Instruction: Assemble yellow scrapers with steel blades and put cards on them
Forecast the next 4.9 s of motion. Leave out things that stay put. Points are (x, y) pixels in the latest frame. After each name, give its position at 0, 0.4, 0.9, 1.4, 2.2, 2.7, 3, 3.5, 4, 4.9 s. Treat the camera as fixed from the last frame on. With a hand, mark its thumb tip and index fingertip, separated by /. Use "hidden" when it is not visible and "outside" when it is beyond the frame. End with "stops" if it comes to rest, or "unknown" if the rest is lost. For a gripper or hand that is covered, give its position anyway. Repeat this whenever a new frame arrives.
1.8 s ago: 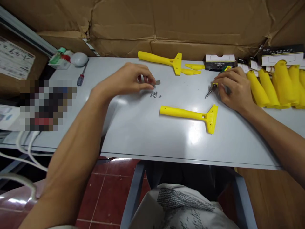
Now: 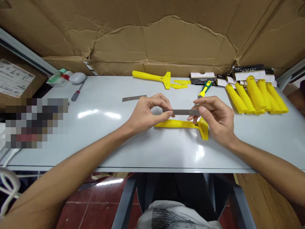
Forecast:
yellow scraper handle: (183, 125) (183, 125) (183, 125) (183, 125) (183, 125) (182, 115) (178, 107) (176, 108) (165, 120) (160, 116)
steel scraper blade: (183, 113) (184, 109) (186, 104) (192, 113) (196, 104) (211, 101) (209, 99) (201, 106) (191, 115) (185, 118)
left hand: (173, 113)/(173, 115) (178, 112)/(176, 110) (175, 105)/(178, 109) (182, 126)/(178, 128) (175, 109)/(175, 89) (177, 117)/(183, 111) (170, 111)/(177, 104) (170, 111)/(176, 106) (171, 118)/(188, 113) (173, 117)/(181, 115)
right hand: (197, 108)/(195, 105) (199, 104)/(199, 102) (201, 107)/(196, 103) (191, 121)/(194, 115) (198, 112)/(201, 90) (207, 98)/(213, 83) (205, 97)/(215, 84) (194, 107)/(204, 93) (186, 120)/(192, 100) (203, 102)/(202, 103)

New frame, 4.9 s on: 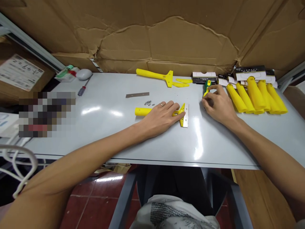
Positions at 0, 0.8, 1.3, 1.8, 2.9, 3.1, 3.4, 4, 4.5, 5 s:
steel scraper blade: (186, 115) (187, 116) (187, 115) (187, 118) (192, 115) (193, 115) (194, 115) (192, 116) stops
yellow plastic clamp plate: (181, 85) (180, 85) (187, 94) (190, 110) (185, 113) (186, 112) (189, 109) (201, 108) stops
left hand: (174, 114)/(182, 113) (174, 114)/(183, 113) (175, 115)/(183, 113) (175, 114)/(182, 114) (179, 114)/(179, 112) stops
right hand: (204, 100)/(203, 102) (187, 93)/(182, 89) (192, 96)/(190, 94) (195, 106)/(186, 106) (189, 117)/(182, 101) (186, 130)/(185, 94) (186, 125)/(185, 92) (191, 130)/(186, 93) (192, 128)/(189, 89) (190, 122)/(186, 91)

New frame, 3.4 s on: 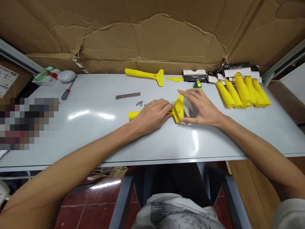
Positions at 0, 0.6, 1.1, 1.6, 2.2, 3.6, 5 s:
yellow scraper handle: (156, 114) (156, 114) (156, 114) (156, 114) (157, 114) (159, 116) (155, 107)
steel scraper blade: (186, 113) (184, 113) (184, 113) (184, 115) (187, 118) (186, 112) (177, 96)
yellow plastic clamp plate: (180, 107) (191, 105) (191, 105) (191, 105) (191, 105) (191, 105) (183, 117)
left hand: (171, 113)/(172, 110) (171, 112)/(172, 109) (171, 112)/(172, 110) (172, 113)/(173, 111) (173, 114)/(173, 111) (171, 115)/(182, 113) (165, 103)/(175, 94)
right hand: (179, 122)/(176, 90) (184, 128)/(177, 91) (185, 125)/(180, 87) (183, 119)/(177, 89) (183, 130)/(179, 90) (179, 117)/(185, 87) (195, 119)/(190, 115)

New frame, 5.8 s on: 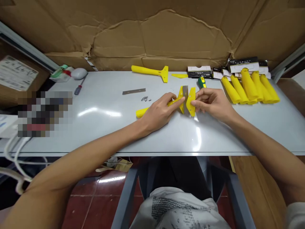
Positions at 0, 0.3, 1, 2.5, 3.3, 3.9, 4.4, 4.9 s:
yellow scraper handle: (163, 107) (163, 108) (165, 109) (160, 109) (160, 110) (120, 80) (125, 86) (124, 85)
steel scraper blade: (185, 99) (188, 96) (190, 101) (185, 104) (185, 105) (138, 64) (144, 72) (143, 70)
yellow plastic clamp plate: (192, 102) (189, 102) (186, 103) (180, 104) (181, 104) (133, 65) (139, 72) (138, 71)
left hand: (172, 106)/(186, 99) (174, 107)/(185, 101) (177, 109)/(185, 98) (179, 104)/(180, 99) (177, 106)/(180, 102) (139, 63)/(136, 65) (139, 75)/(139, 75) (143, 72)/(138, 70)
right hand: (186, 104)/(194, 101) (184, 105)/(191, 103) (181, 105)/(190, 104) (178, 105)/(185, 102) (174, 116)/(183, 115) (161, 101)/(156, 100) (149, 100)/(145, 99) (152, 97)/(148, 100)

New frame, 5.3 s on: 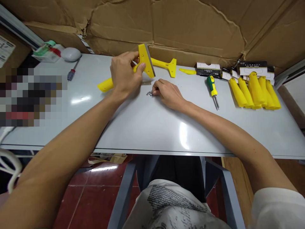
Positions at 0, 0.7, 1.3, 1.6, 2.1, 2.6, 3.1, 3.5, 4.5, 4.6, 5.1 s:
yellow scraper handle: (127, 74) (127, 74) (126, 73) (126, 74) (126, 73) (126, 73) (126, 73) (142, 77) (162, 115) stops
steel scraper blade: (150, 60) (151, 60) (150, 59) (151, 60) (150, 59) (150, 59) (150, 59) (165, 62) (187, 116) stops
yellow plastic clamp plate: (146, 61) (146, 61) (146, 60) (146, 60) (146, 60) (146, 59) (146, 60) (160, 64) (183, 116) stops
small dark screw: (152, 93) (156, 90) (156, 88) (155, 90) (164, 79) (165, 78) (167, 75) (191, 94) hidden hidden hidden
left hand: (150, 64)/(145, 58) (149, 64)/(145, 58) (150, 64)/(145, 57) (150, 64)/(145, 57) (147, 64)/(143, 54) (144, 64)/(143, 54) (144, 64)/(143, 55) (167, 68)/(163, 63) (176, 103)/(178, 99) (151, 99)/(152, 92) (156, 94)/(152, 94)
right hand: (160, 91)/(155, 94) (159, 74)/(162, 78) (160, 88)/(155, 90) (157, 90)/(154, 91) (164, 71)/(168, 75) (151, 95)/(148, 98) (164, 70)/(170, 77) (199, 97)/(193, 96) (198, 96)/(191, 97) stops

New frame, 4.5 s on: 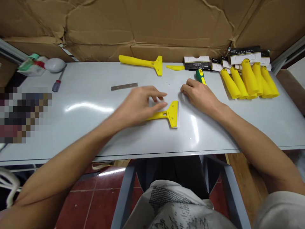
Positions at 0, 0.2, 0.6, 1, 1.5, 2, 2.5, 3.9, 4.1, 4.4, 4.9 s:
yellow scraper handle: (152, 116) (152, 116) (152, 116) (152, 116) (152, 115) (150, 106) (148, 106) (146, 106) (145, 106) (149, 109) (153, 111)
steel scraper blade: (178, 114) (178, 114) (178, 114) (178, 114) (178, 114) (177, 101) (175, 99) (174, 99) (173, 100) (177, 103) (181, 107)
yellow plastic clamp plate: (173, 114) (173, 114) (173, 114) (173, 114) (173, 114) (172, 101) (170, 99) (169, 100) (168, 100) (172, 104) (175, 107)
small dark screw: hidden hidden hidden hidden hidden hidden hidden (191, 95) (191, 95) (179, 94) hidden
left hand: (163, 102)/(166, 98) (139, 101)/(139, 94) (144, 95)/(139, 95) (155, 89)/(154, 84) (166, 118)/(171, 98) (167, 107)/(169, 93) (173, 99)/(169, 96) (168, 102)/(165, 99) (167, 101)/(165, 98) (173, 105)/(168, 101) (176, 110)/(168, 101)
right hand: (188, 92)/(182, 94) (188, 91)/(182, 94) (190, 91)/(183, 95) (189, 91)/(185, 93) (178, 103)/(184, 112) (167, 103)/(179, 100) (167, 99)/(175, 101) (196, 95)/(192, 97) (198, 94)/(194, 96) (176, 95)/(177, 95) (167, 101)/(176, 100)

